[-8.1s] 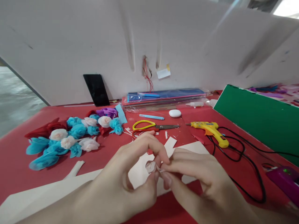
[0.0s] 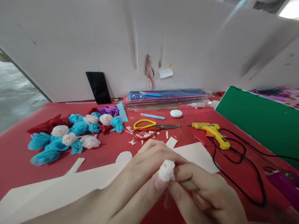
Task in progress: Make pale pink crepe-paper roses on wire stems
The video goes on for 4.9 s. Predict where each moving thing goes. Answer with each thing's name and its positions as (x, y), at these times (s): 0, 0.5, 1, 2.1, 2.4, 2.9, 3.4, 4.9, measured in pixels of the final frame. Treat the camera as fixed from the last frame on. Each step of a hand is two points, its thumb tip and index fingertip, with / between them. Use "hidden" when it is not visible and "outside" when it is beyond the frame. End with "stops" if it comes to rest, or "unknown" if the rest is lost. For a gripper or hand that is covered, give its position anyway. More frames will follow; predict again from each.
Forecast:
pale pink paper rose on wire stem: (166, 170) (166, 175) (165, 177) (173, 161) (175, 157) (166, 177) (167, 187) (166, 187)
left hand: (173, 167)/(196, 174) (176, 174)/(187, 170) (174, 182)/(188, 170) (172, 178)/(173, 148) (168, 177)/(175, 159) (172, 175)/(169, 183) (179, 182)/(179, 191) (165, 166)/(169, 190)

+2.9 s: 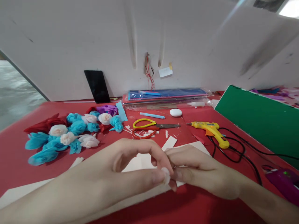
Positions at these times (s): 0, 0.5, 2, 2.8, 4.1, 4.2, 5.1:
pale pink paper rose on wire stem: (165, 176) (166, 187) (166, 187) (160, 186) (158, 180) (158, 182) (155, 160)
left hand: (171, 174)/(168, 183) (179, 182)/(178, 191) (164, 165)/(168, 190) (170, 160)/(165, 187) (165, 163)/(163, 182) (162, 161)/(159, 184) (171, 168)/(168, 160)
right hand: (163, 171)/(177, 197) (166, 182)/(175, 208) (163, 170)/(177, 197) (158, 179)/(171, 201) (164, 183)/(163, 189) (162, 185)/(164, 192) (156, 163)/(169, 185)

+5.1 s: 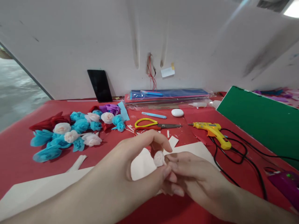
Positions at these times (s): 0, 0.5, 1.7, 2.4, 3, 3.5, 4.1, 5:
pale pink paper rose on wire stem: (160, 159) (172, 160) (179, 177) (176, 181) (190, 161) (160, 139) stops
left hand: (175, 167)/(173, 159) (176, 161)/(175, 148) (193, 178)/(169, 146) (186, 186)/(185, 152) (134, 123)/(151, 124) (144, 155)/(145, 148) (144, 151)/(145, 143) (144, 152)/(145, 145)
right hand: (161, 162)/(173, 184) (171, 162)/(177, 185) (173, 172)/(163, 183) (171, 175)/(164, 187) (188, 163)/(174, 172) (160, 136)/(165, 152) (159, 142)/(162, 156) (159, 142)/(162, 157)

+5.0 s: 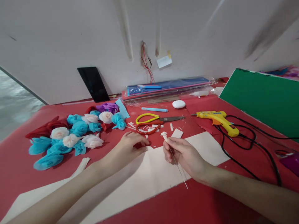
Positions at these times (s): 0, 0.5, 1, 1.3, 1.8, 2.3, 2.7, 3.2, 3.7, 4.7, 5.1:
pale pink paper rose on wire stem: (164, 136) (164, 136) (162, 139) (162, 139) (162, 139) (165, 133) (174, 161) (201, 159) (198, 179) (171, 173) (173, 169)
pale pink crepe-paper petal: (149, 149) (149, 149) (149, 149) (149, 148) (146, 144) (147, 141) (160, 149) hidden hidden hidden (172, 157)
left hand: (149, 148)/(148, 142) (148, 148)/(148, 141) (149, 147)/(149, 141) (149, 145)/(148, 140) (147, 139)/(145, 134) (147, 131)/(144, 133) (153, 135)/(157, 141) (178, 148)/(184, 146) (150, 137)/(162, 153) (189, 187)/(179, 183) (174, 167)/(187, 172)
right hand: (163, 137)/(168, 152) (164, 136)/(168, 152) (160, 137)/(165, 156) (161, 136)/(165, 156) (161, 138)/(165, 158) (162, 135)/(165, 153) (178, 161)/(166, 172) (203, 164)/(182, 177) (198, 177)/(184, 195) (170, 176)/(183, 210) (170, 174)/(167, 196)

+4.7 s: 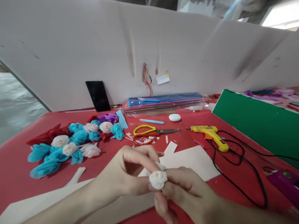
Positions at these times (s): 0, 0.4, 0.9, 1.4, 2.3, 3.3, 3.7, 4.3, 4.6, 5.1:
pale pink paper rose on wire stem: (158, 179) (160, 176) (176, 190) (173, 185) (168, 167) (162, 157) (162, 151) (161, 158) (160, 160) (159, 159)
pale pink crepe-paper petal: (158, 168) (157, 165) (166, 182) (166, 170) (165, 158) (160, 151) (159, 149) (161, 153) (160, 156) (158, 156)
left hand: (170, 191)/(163, 187) (162, 176)/(168, 178) (175, 176)/(172, 156) (172, 179)/(170, 179) (167, 162)/(168, 150) (165, 162)/(168, 159) (158, 158)/(158, 163) (165, 166)/(147, 162) (166, 169)/(146, 165) (165, 169)/(145, 166)
right hand: (155, 179)/(165, 211) (156, 180)/(154, 201) (165, 183)/(150, 189) (171, 178)/(160, 185) (168, 166)/(160, 178) (159, 160)/(156, 169) (158, 157)/(160, 168) (154, 167)/(158, 180) (153, 171)/(157, 188) (153, 169)/(156, 183)

